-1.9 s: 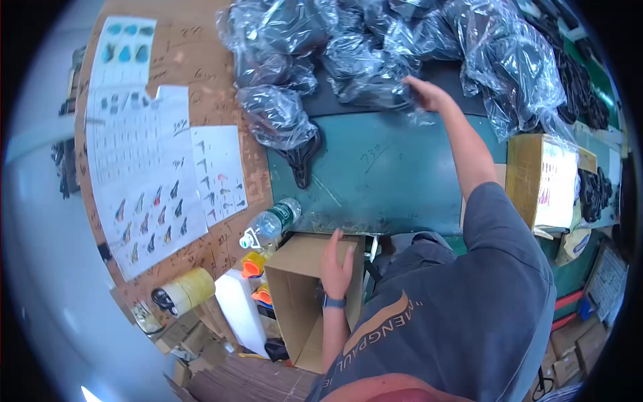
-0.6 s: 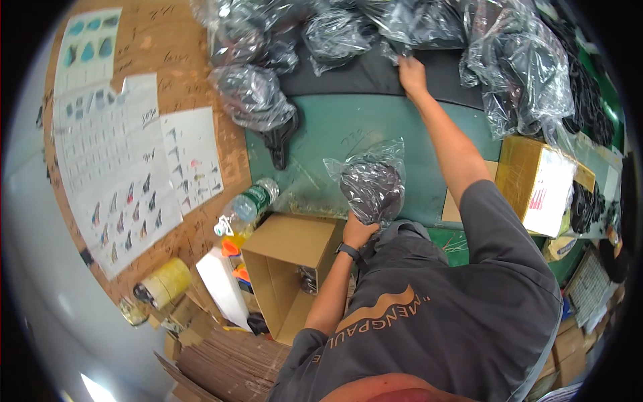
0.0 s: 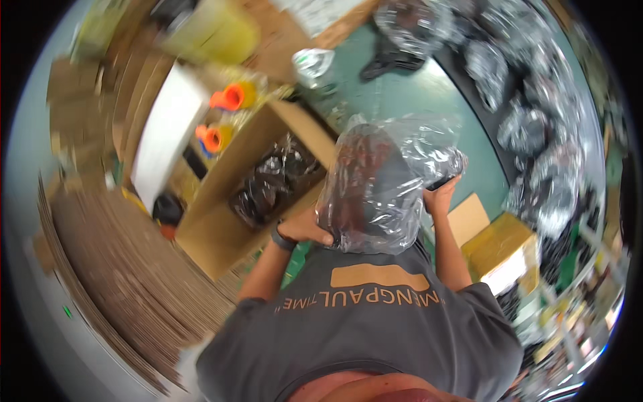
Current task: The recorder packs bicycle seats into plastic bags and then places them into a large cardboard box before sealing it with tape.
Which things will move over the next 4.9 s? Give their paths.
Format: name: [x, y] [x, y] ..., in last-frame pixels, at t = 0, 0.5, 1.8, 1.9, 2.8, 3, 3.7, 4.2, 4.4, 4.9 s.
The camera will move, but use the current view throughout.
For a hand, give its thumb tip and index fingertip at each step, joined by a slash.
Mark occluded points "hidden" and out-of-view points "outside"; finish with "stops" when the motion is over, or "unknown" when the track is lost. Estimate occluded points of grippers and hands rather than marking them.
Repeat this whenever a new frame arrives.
bagged black bicycle seat: [370, 188] [329, 178] [286, 155] [286, 155] hidden hidden hidden hidden hidden hidden
bagged black bicycle seat: [434, 159] [418, 156] [421, 147] [422, 148] [427, 139] [412, 164] [383, 198] [248, 211] [241, 222] [251, 218]
bagged black bicycle seat: hidden hidden hidden hidden hidden [549, 214] [544, 193] [447, 165] [372, 174] [260, 188]
white foam sheet: [169, 131] [169, 131] [167, 139] [171, 137] [241, 206] stops
left hand: [327, 245]/[349, 210] [295, 204]/[309, 194] [186, 128]/[187, 126] [191, 128]/[193, 128] [313, 183]/[311, 175] [397, 215]/[392, 179] [374, 238]/[387, 226] [248, 246]/[239, 225] [242, 239]/[233, 232] [240, 218]/[238, 210]
right hand: [424, 185]/[461, 174] [412, 186]/[443, 153] [417, 177]/[420, 146] [417, 176]/[420, 145] [422, 161]/[433, 148] [443, 221]/[442, 181] [522, 198]/[545, 208] [448, 190]/[448, 174] [400, 236]/[398, 197] [258, 200]/[262, 199]

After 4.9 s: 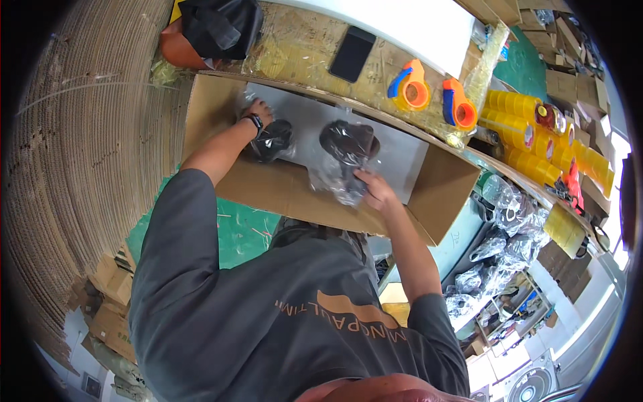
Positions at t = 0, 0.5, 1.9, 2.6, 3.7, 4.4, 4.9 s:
bagged black bicycle seat: [348, 151] [299, 124] stops
bagged black bicycle seat: hidden hidden [436, 255] [466, 279] [328, 139] [323, 143] [353, 156]
bagged black bicycle seat: hidden hidden [464, 272] [446, 270] [394, 169] [405, 167] [397, 183]
left hand: [262, 127]/[266, 117] [263, 165]/[270, 144] [423, 262]/[446, 243] [453, 292]/[451, 276] [333, 140]/[336, 127] [308, 147]/[297, 129] [411, 215]/[426, 201]
right hand: [355, 171]/[350, 169] [337, 202]/[338, 180] [430, 272]/[429, 267] [430, 272]/[444, 283] [402, 186]/[391, 186] [398, 225]/[395, 204] [436, 287]/[438, 293]

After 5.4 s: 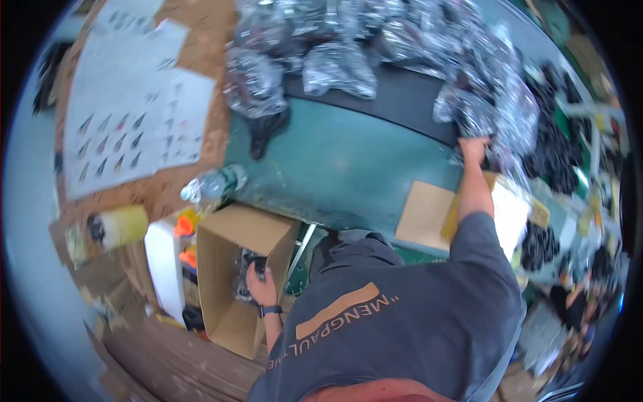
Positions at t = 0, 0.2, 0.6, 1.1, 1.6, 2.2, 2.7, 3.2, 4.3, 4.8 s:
bagged black bicycle seat: [253, 269] [256, 247] stops
bagged black bicycle seat: [467, 113] [463, 115] [339, 179] [230, 277] [278, 223] [264, 227] stops
bagged black bicycle seat: hidden hidden hidden hidden hidden hidden [509, 169] [514, 167] [346, 193] [312, 243]
bagged black bicycle seat: hidden hidden hidden hidden hidden hidden [523, 119] [523, 119] [505, 119] [404, 181]
left hand: [269, 268]/[254, 261] [281, 254]/[268, 249] [266, 267]/[259, 263] [248, 309]/[248, 310] [246, 307]/[245, 306] [171, 288]/[167, 284] [269, 286]/[267, 277] [312, 252]/[309, 239] [346, 218]/[324, 199] [305, 265]/[316, 262]
right hand: [463, 138]/[493, 142] [450, 142]/[476, 142] [358, 178]/[350, 174] [235, 263]/[221, 255] [263, 220]/[251, 206] [258, 259]/[269, 255] [390, 216]/[412, 204] [499, 153]/[499, 153] [469, 131]/[471, 129] [384, 208]/[422, 190]

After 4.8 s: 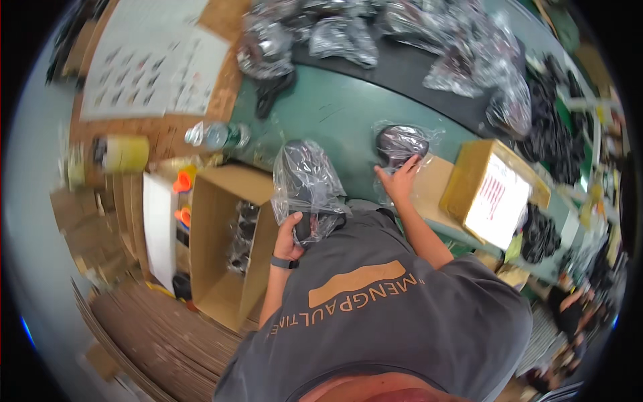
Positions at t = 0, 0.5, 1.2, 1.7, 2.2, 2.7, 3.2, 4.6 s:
bagged black bicycle seat: [306, 189] [232, 237] [243, 263] [234, 270] [236, 261] [236, 261] hidden hidden
bagged black bicycle seat: [402, 145] [319, 119] [255, 249] [251, 240] [251, 240] [251, 240] hidden hidden
black bicycle seat: [271, 90] [271, 90] [271, 90] [271, 90] [276, 85] [294, 84] [376, 135] [515, 275]
left hand: [297, 212]/[309, 211] [239, 260]/[237, 239] [256, 270]/[255, 268] [242, 269]/[232, 271] [243, 250]/[228, 238] [264, 200]/[255, 185] [305, 140]/[303, 121] [494, 327]/[524, 307]
right hand: [381, 169]/[420, 153] [323, 173]/[323, 145] [242, 257]/[243, 257] [214, 187]/[210, 176] [256, 106]/[290, 98] [304, 109]/[309, 95] [376, 170]/[395, 149] [511, 289]/[489, 284]

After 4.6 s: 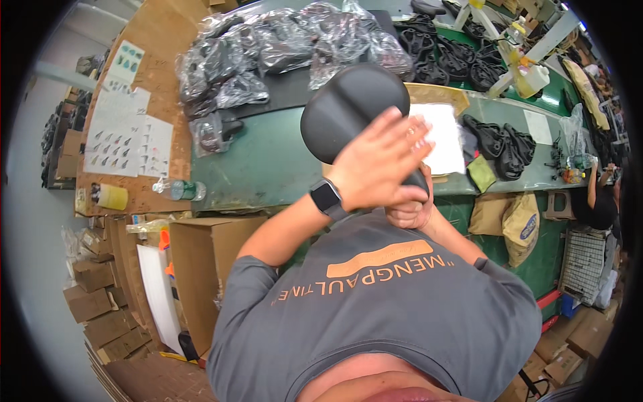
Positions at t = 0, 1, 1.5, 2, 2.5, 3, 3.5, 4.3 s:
black bicycle seat: [354, 113] [504, 136] [512, 162] [507, 145] [487, 135] [455, 133] [437, 137] [259, 123]
clear plastic bag with red print: hidden [411, 137] [411, 137] [411, 137] [407, 141] [402, 142] [407, 137] [281, 117]
left hand: [420, 191]/[426, 141] [455, 133]/[449, 134] [453, 142]/[446, 139] [448, 139]/[444, 142] [444, 142]/[441, 147] [425, 128]/[427, 132] [432, 112]/[431, 113] [436, 83]/[431, 84]
right hand: [425, 155]/[384, 163] [518, 178]/[490, 170] [503, 189]/[501, 190] [504, 169]/[503, 171] [483, 162]/[485, 160] [457, 162]/[466, 144] [446, 159]/[448, 133] [470, 129]/[470, 114]

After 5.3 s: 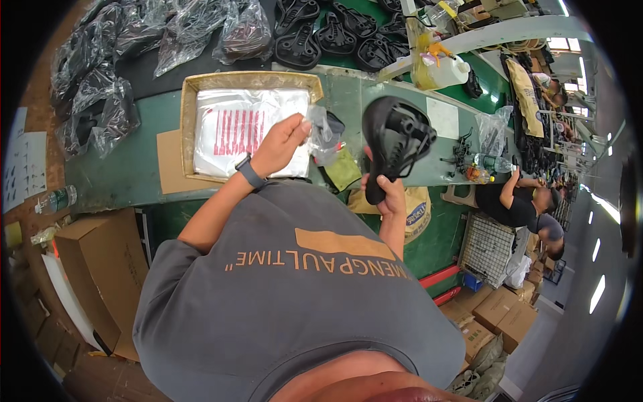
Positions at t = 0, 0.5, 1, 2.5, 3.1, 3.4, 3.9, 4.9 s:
black bicycle seat: [396, 139] [336, 102] [296, 132] [133, 70] [133, 70] [133, 70] [133, 70] hidden
black bicycle seat: [388, 151] [388, 151] [388, 151] [378, 153] [357, 166] [340, 144] [274, 116] [201, 24]
clear plastic bag with red print: [320, 134] [283, 130] [250, 133] [134, 70] [134, 70] [134, 70] [134, 70] hidden
clear plastic bag with red print: hidden hidden hidden [265, 122] [248, 133] [243, 133] [230, 151] [177, 35]
left hand: [309, 127]/[306, 136] [236, 149]/[234, 146] [227, 112]/[234, 121] [249, 98]/[246, 96] [283, 133]/[284, 134] [277, 134]/[276, 137] [233, 149]/[241, 148] [112, 55]/[113, 50]
right hand: [378, 176]/[376, 156] [340, 149]/[320, 133] [312, 182]/[315, 148] [375, 135]/[395, 125] [343, 178]/[343, 184] [333, 173]/[334, 166] [283, 147]/[277, 141] [400, 124]/[412, 124]

